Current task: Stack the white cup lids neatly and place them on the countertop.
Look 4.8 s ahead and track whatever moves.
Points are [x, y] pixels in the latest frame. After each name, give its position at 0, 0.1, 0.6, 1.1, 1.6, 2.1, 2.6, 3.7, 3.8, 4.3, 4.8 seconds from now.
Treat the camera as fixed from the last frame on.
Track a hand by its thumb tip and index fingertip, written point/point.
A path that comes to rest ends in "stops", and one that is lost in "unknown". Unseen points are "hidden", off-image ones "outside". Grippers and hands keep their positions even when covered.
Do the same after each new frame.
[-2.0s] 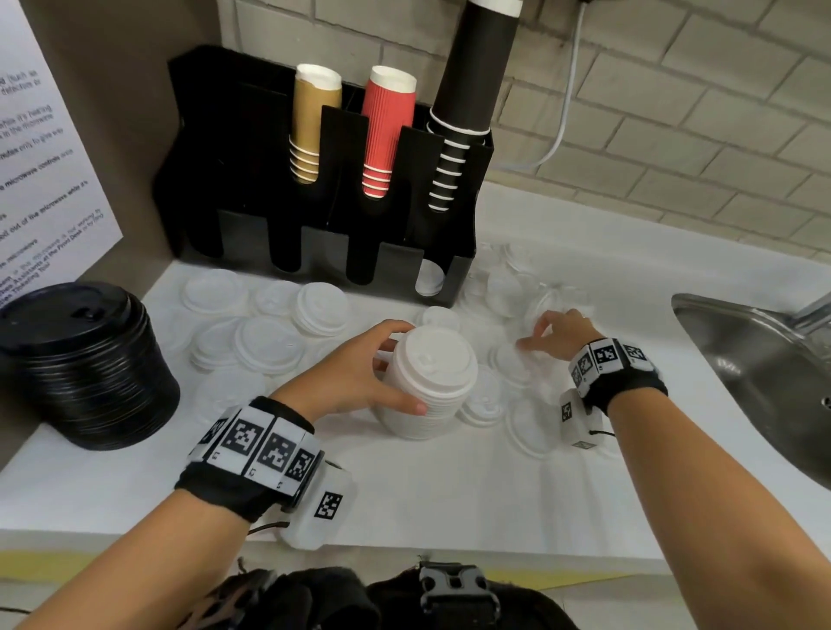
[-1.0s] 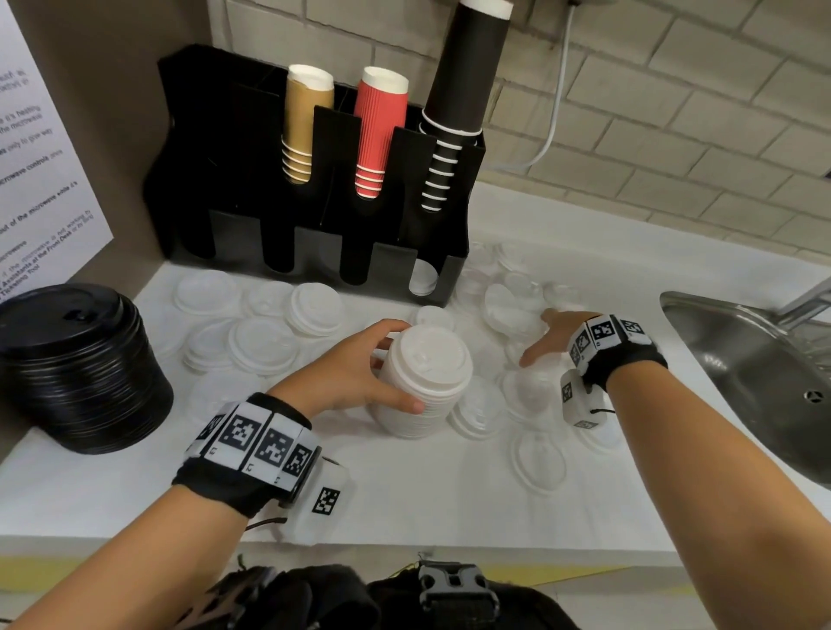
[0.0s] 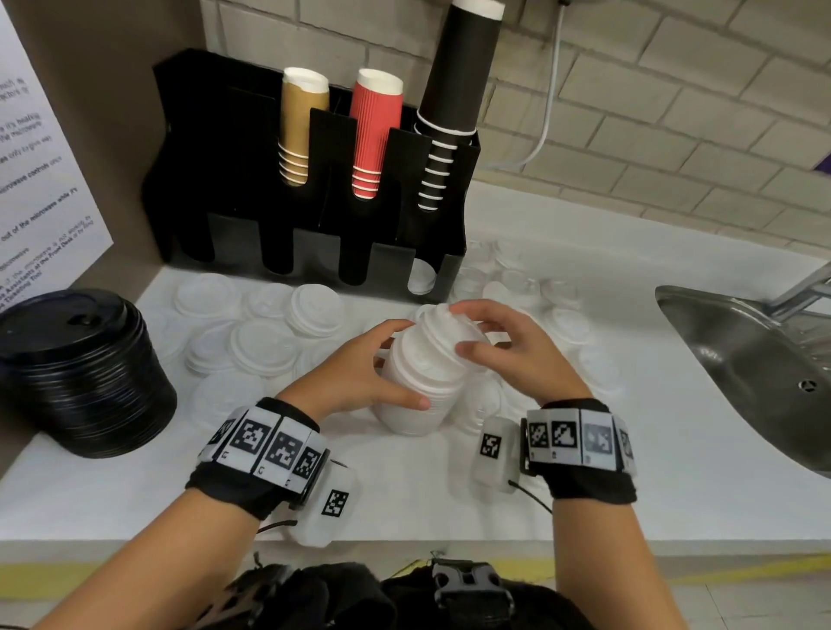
tall stack of white lids: [419, 384] [418, 384] [420, 382] [423, 375] [425, 375] [426, 377] [425, 377] [422, 380] [423, 380] [427, 373] [429, 367]
white cup lid: [452, 333] [442, 337] [435, 353] [435, 351] [435, 351] [435, 351] [435, 351] hidden hidden hidden hidden
white cup lid: hidden hidden hidden hidden hidden hidden [479, 308] [436, 347] stops
left hand: [427, 402]/[424, 328] [427, 403]/[424, 329] [430, 404]/[426, 330] [418, 408]/[416, 323] [420, 404]/[419, 322] [423, 404]/[421, 319] [425, 405]/[422, 322] [430, 404]/[428, 327] [430, 404]/[430, 326] [429, 410]/[434, 316] [435, 394]/[433, 311]
right hand: [457, 346]/[452, 310] [447, 353]/[441, 320] [426, 383]/[422, 331] [477, 293]/[465, 287] [461, 327]/[479, 318] [478, 288]/[497, 247] [493, 311]/[476, 289] [429, 383]/[422, 318] [431, 386]/[419, 319] [522, 277]/[532, 264] [551, 315]/[562, 295]

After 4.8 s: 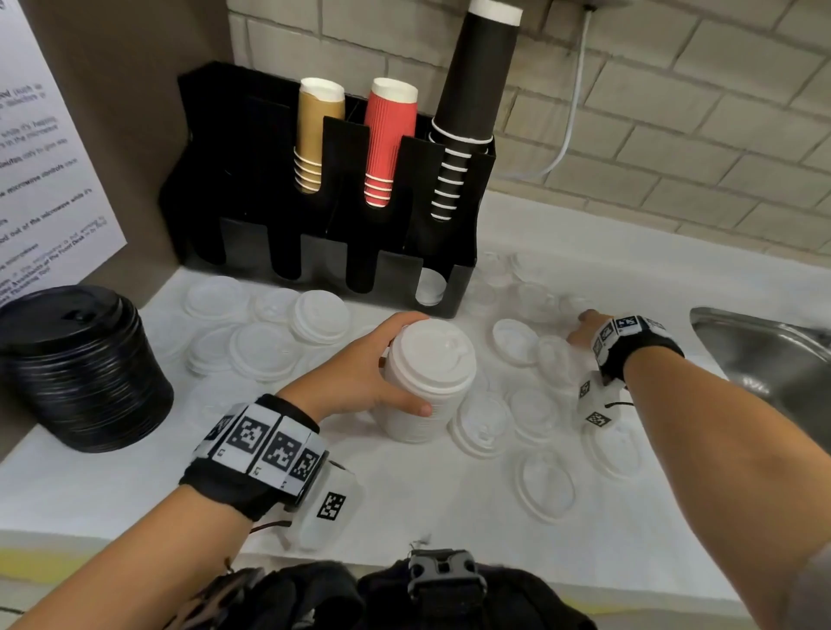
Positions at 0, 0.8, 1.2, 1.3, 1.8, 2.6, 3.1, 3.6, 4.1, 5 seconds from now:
white cup lid: hidden [444, 319] [440, 341] [438, 345] [438, 352] [438, 352] [438, 352] [438, 352] hidden hidden
white cup lid: hidden hidden hidden hidden hidden hidden hidden [447, 314] [442, 343] [441, 349]
right hand: [569, 334]/[583, 313] [435, 311]/[433, 292] [428, 362]/[424, 313] [428, 371]/[424, 315] [434, 346]/[433, 300] [506, 308]/[532, 305] [507, 256]/[520, 258] [441, 311]/[445, 290] [427, 362]/[429, 312] [505, 260]/[504, 252]

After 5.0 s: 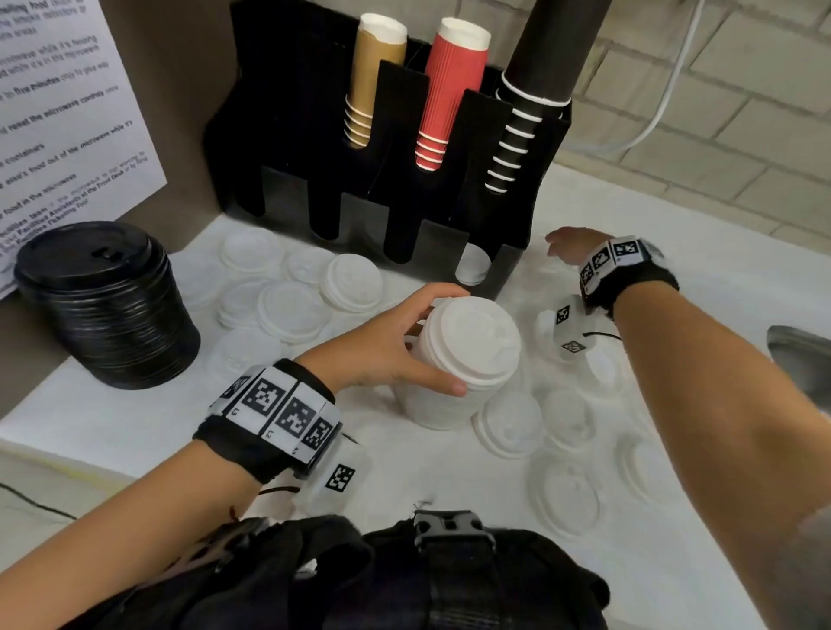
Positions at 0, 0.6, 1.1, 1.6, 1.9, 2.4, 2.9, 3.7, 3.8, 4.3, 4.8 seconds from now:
white cup lid: hidden hidden [534, 249] [577, 238] [505, 316] [481, 330] stops
small white cup lid: [639, 311] [639, 311] [639, 311] [639, 311] [639, 311] [639, 311] [639, 311] hidden hidden hidden [598, 275]
left hand: [463, 389]/[471, 298] [463, 389]/[473, 298] [464, 390]/[474, 299] [475, 394]/[483, 299] [466, 390]/[475, 295] [465, 388]/[473, 302] [473, 397]/[480, 301] [455, 382]/[464, 296] [452, 381]/[460, 295] [455, 376]/[456, 290] [462, 378]/[462, 288]
right hand: [563, 245]/[563, 235] [521, 267]/[555, 273] [521, 266]/[532, 234] [580, 203]/[579, 227] [501, 313]/[516, 291] [452, 344]/[472, 297] [445, 362]/[473, 303] [598, 298]/[629, 298] [600, 301]/[628, 299] [605, 314]/[639, 314] [587, 304]/[602, 249]

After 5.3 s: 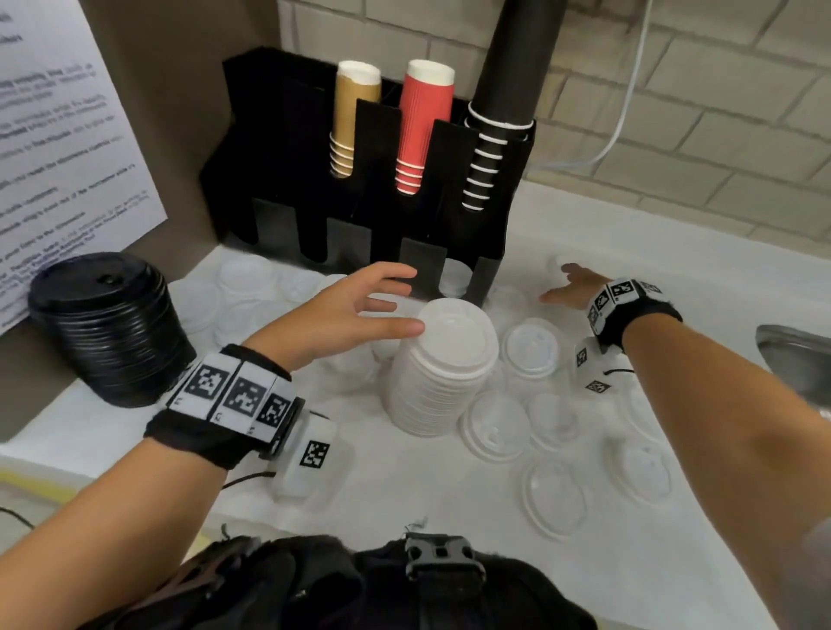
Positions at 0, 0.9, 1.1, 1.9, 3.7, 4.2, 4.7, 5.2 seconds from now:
tall stack of white lids: [440, 366] [440, 366] [440, 366] [438, 373] [302, 217] [243, 154] [180, 89] [182, 84]
small white cup lid: hidden [568, 314] [572, 306] [551, 332] stops
left hand: [427, 327]/[423, 271] [403, 307]/[408, 262] [395, 305]/[401, 263] [436, 325]/[427, 336] [250, 179]/[313, 203] unknown
right hand: [540, 298]/[564, 267] [559, 339]/[563, 299] [571, 335]/[564, 276] [477, 333]/[471, 345] [402, 162]/[382, 207] unknown

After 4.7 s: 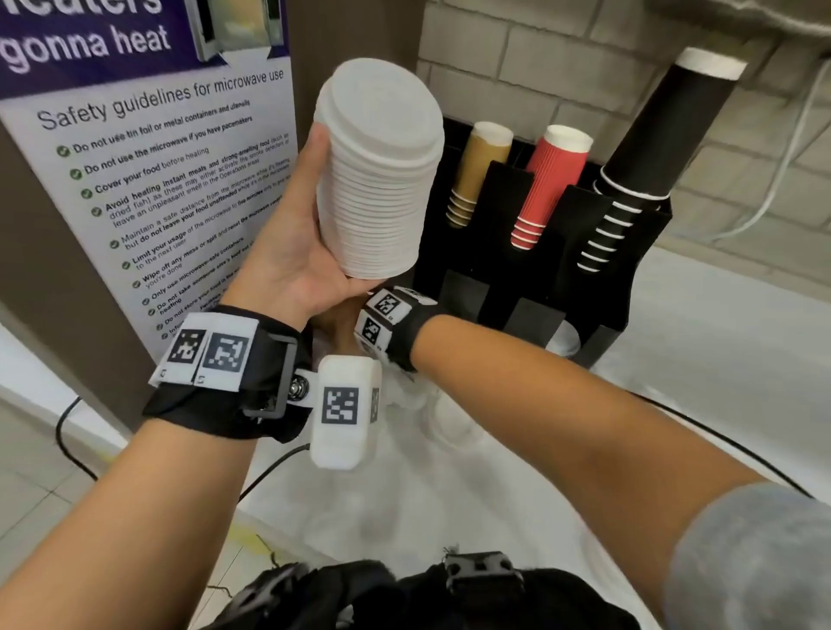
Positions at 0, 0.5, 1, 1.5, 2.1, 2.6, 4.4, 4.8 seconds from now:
tall stack of white lids: [377, 169] [379, 166] [368, 176] [367, 168] [411, 199] [393, 239] [329, 315] [318, 301]
left hand: [334, 132]/[380, 170] [324, 125]/[383, 164] [328, 139]/[375, 168] [323, 133]/[375, 168] [438, 204]/[401, 185] [417, 206]/[378, 163] [373, 253]/[350, 290] [447, 272]/[440, 266]
right hand: [328, 329]/[319, 297] [400, 409]/[374, 363] [349, 357]/[339, 337] [382, 339]/[399, 333] [430, 281]/[440, 207] [411, 298]/[408, 239] [354, 346]/[356, 316] [535, 241]/[536, 242]

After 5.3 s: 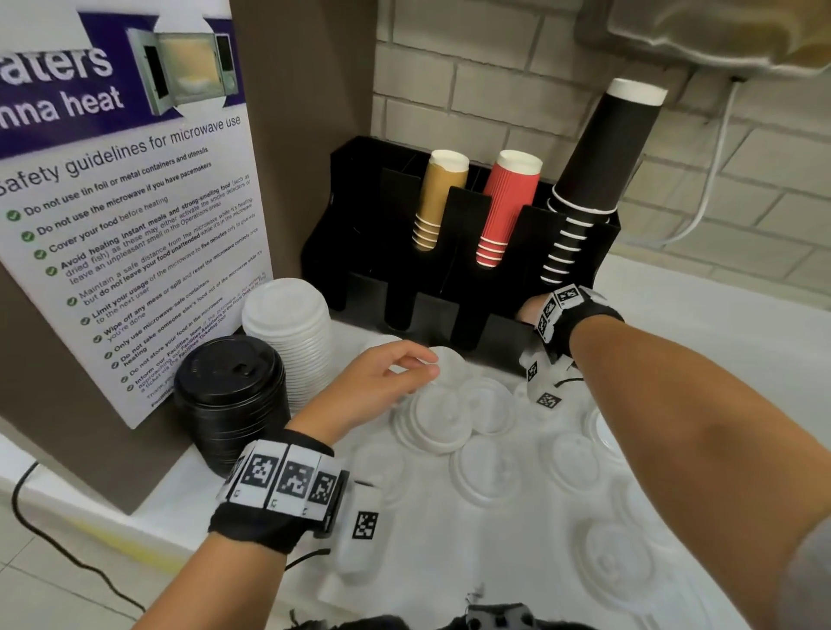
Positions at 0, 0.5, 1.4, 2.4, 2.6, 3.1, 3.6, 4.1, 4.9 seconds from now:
small white cup lid: [537, 352] [536, 350] [442, 365] [378, 344] [382, 353] [420, 368] [396, 360] [386, 364] [406, 375]
small white cup lid: [440, 414] [440, 414] hidden [433, 410] [436, 402] [438, 365] [409, 355] [400, 360] [417, 370]
left hand: [437, 365]/[444, 360] [420, 353]/[426, 348] [436, 322]/[453, 313] [379, 302]/[385, 292] [382, 309]/[393, 303] [419, 313]/[442, 318] [399, 311]/[407, 309] [393, 314]/[400, 312] [420, 328]/[427, 318]

